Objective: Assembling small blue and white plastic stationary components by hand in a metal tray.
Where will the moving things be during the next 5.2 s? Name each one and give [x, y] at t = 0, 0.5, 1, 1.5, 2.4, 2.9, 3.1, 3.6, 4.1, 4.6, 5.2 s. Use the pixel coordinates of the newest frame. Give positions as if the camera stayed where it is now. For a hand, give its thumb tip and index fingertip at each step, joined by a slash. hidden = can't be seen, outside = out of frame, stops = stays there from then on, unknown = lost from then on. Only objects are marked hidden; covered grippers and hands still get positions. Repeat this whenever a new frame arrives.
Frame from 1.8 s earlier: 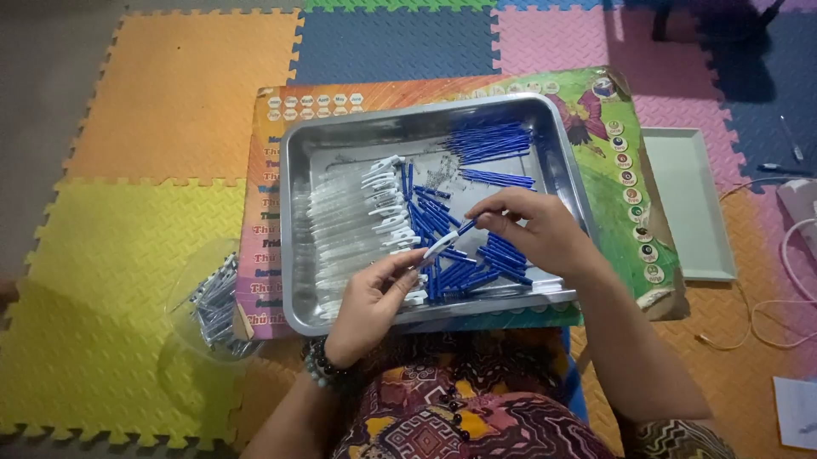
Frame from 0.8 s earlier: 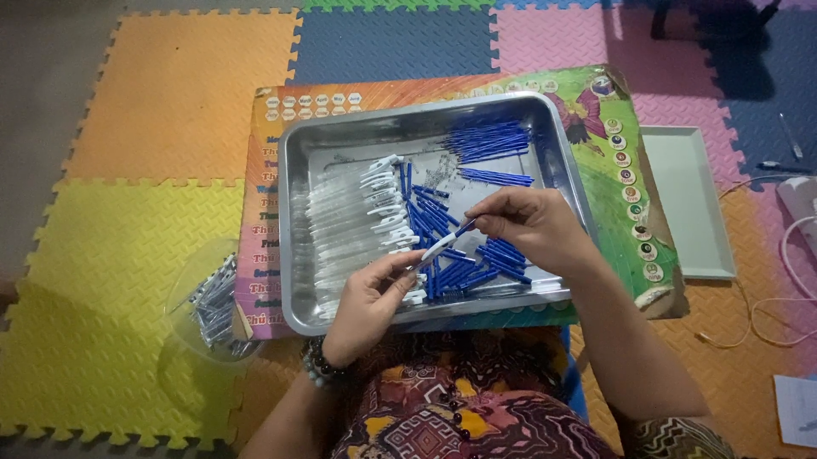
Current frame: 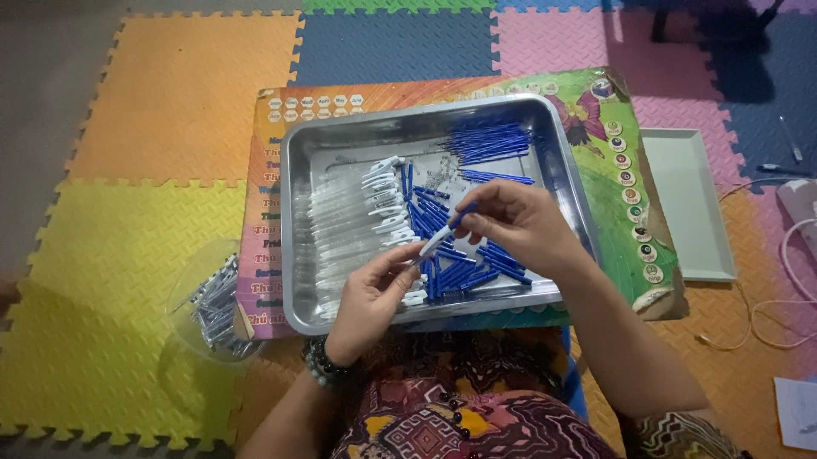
clear pen with white clip and blue plunger: [431, 244] [437, 164] [438, 159] [434, 190] [423, 221] [423, 230] [424, 231] [423, 201] [424, 184] [420, 172] [425, 170]
left hand: [418, 268]/[425, 241] [433, 205]/[439, 184] [434, 196]/[441, 179] [425, 230]/[432, 206] [395, 243]/[411, 228] [398, 249]/[413, 235] [402, 250]/[418, 236] [401, 214]/[414, 200] [403, 190]/[417, 182] [399, 178]/[411, 170] [401, 181]/[413, 171]
right hand: [463, 220]/[455, 209] [459, 111]/[464, 99] [447, 118]/[458, 100] [446, 151]/[459, 136] [471, 200]/[459, 193] [460, 218]/[455, 218] [463, 215]/[459, 215] [455, 190]/[460, 192] [461, 163]/[468, 185] [452, 148]/[464, 184] [457, 148]/[473, 172]

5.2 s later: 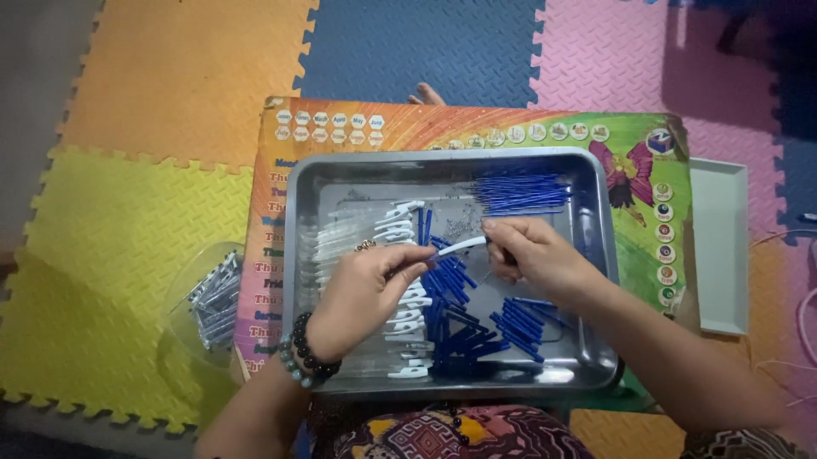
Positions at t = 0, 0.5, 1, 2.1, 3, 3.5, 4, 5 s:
clear pen with white clip and blue plunger: [448, 250] [355, 266] [202, 295] hidden hidden hidden hidden hidden
colorful printed lap table: [470, 252] [470, 252] [470, 252] [470, 268] [476, 254] [479, 253] [485, 250] [459, 315]
metal tray of pen parts: [451, 270] [451, 270] [451, 270] [446, 286] [447, 271] [445, 272] [458, 270] [442, 306]
left hand: [421, 265]/[435, 251] [358, 276]/[371, 259] [200, 314]/[203, 302] [237, 249]/[233, 290] [245, 265]/[258, 295] [245, 261]/[248, 285] [249, 275]/[256, 291] [382, 357]/[383, 350]
right hand: [488, 225]/[502, 260] [581, 211]/[557, 245] [725, 268]/[736, 279] [699, 309]/[679, 332] [652, 434]/[643, 447] [710, 400]/[713, 406] [717, 379]/[731, 377] [498, 321]/[496, 321]

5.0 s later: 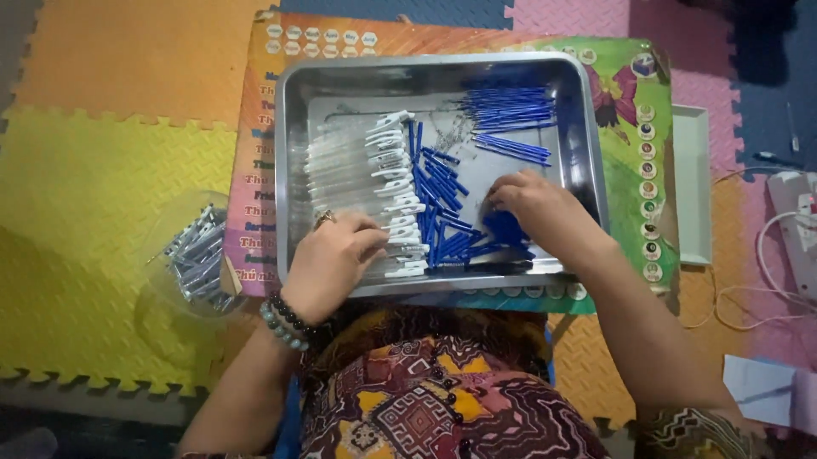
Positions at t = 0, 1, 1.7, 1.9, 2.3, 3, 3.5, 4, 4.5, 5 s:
clear pen barrel with white clip: [377, 240] [421, 224] [427, 229] [418, 225] [400, 218] [413, 220] [419, 220] [417, 224] [411, 216] [419, 221]
thin blue ink refill: hidden hidden hidden hidden [509, 151] [478, 186] [481, 190] hidden hidden hidden
blue pen plunger: hidden hidden hidden hidden hidden hidden hidden hidden [525, 180] [461, 200]
left hand: [383, 251]/[383, 244] [422, 232]/[429, 209] [422, 236]/[432, 213] [414, 231]/[427, 213] [400, 224]/[407, 199] [408, 225]/[418, 204] [410, 227]/[422, 207] [413, 231]/[425, 208] [406, 228]/[416, 202] [414, 231]/[425, 210]
right hand: [496, 205]/[494, 206] [471, 188]/[466, 182] [458, 211]/[448, 204] [498, 179]/[488, 170] [535, 161]/[542, 162] [516, 181]/[511, 177] [519, 175]/[514, 171] [500, 175]/[483, 155] [525, 189]/[525, 179] [469, 200]/[463, 193]

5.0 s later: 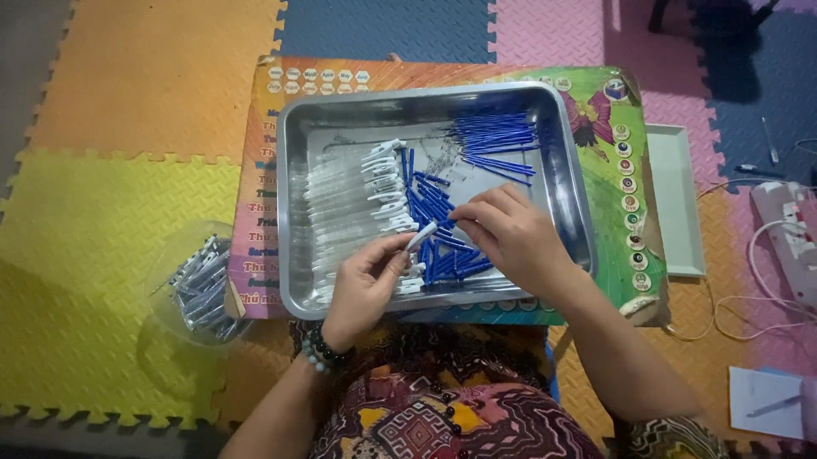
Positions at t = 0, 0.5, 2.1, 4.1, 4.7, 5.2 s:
left hand: [408, 252]/[417, 232] [410, 252]/[419, 236] [409, 252]/[419, 236] [380, 264]/[381, 246] [385, 272]/[388, 257] [378, 264]/[379, 256]
right hand: [458, 220]/[452, 213] [457, 218]/[450, 211] [449, 226]/[442, 225] [571, 429]/[593, 454] [454, 259]/[458, 256] [458, 249]/[455, 245]

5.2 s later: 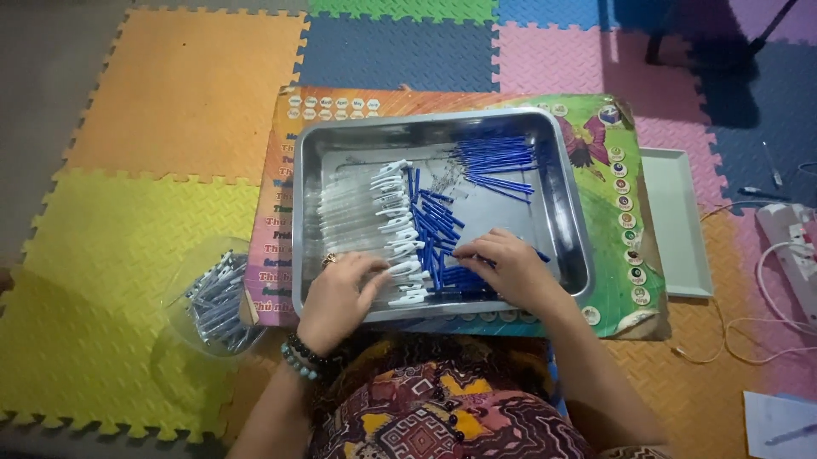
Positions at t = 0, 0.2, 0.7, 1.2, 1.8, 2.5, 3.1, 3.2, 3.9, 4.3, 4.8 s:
clear pen barrel with white clip: [387, 270] [387, 270] [412, 266] [409, 267] stops
thin blue ink refill: hidden hidden hidden hidden hidden [495, 196] [464, 246] [465, 247] [465, 251] [460, 243] hidden
left hand: [386, 277]/[388, 270] [386, 276]/[387, 270] [411, 274]/[416, 262] [407, 273]/[413, 263] [407, 274]/[413, 265] [405, 272]/[410, 263] stops
right hand: [463, 264]/[459, 260] [465, 264]/[460, 264] [459, 251]/[459, 243] [453, 259]/[449, 250] [439, 265]/[434, 255] [516, 204]/[524, 202] [501, 242]/[496, 242] [501, 243]/[496, 243] [501, 243]/[495, 240] [494, 229]/[488, 225] [444, 236]/[436, 227]

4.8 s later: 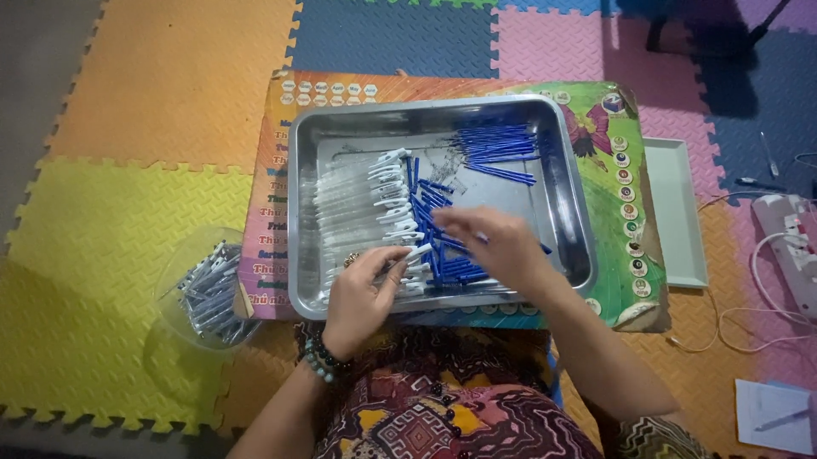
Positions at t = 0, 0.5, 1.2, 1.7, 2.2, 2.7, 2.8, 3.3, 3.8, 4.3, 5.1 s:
blue pen plunger: hidden [464, 240] [449, 239] [446, 226] [446, 230] [446, 228] [446, 229] [447, 229] [446, 229] [447, 230] [449, 235]
left hand: [404, 263]/[410, 252] [394, 259]/[402, 237] [398, 259]/[410, 244] [402, 261]/[410, 244] [404, 264]/[412, 248] [403, 263]/[412, 247] [403, 262]/[411, 246] [404, 261]/[411, 245] [402, 261]/[410, 246] [404, 261]/[411, 247] [408, 261]/[415, 250]
right hand: [448, 227]/[439, 218] [463, 246]/[468, 240] [466, 243]/[461, 237] [458, 223]/[457, 210] [455, 224]/[456, 212] [456, 223]/[456, 212] [459, 222]/[456, 211] [461, 219]/[457, 211] [461, 220]/[458, 212] [461, 222]/[460, 220] [457, 235]/[452, 229]

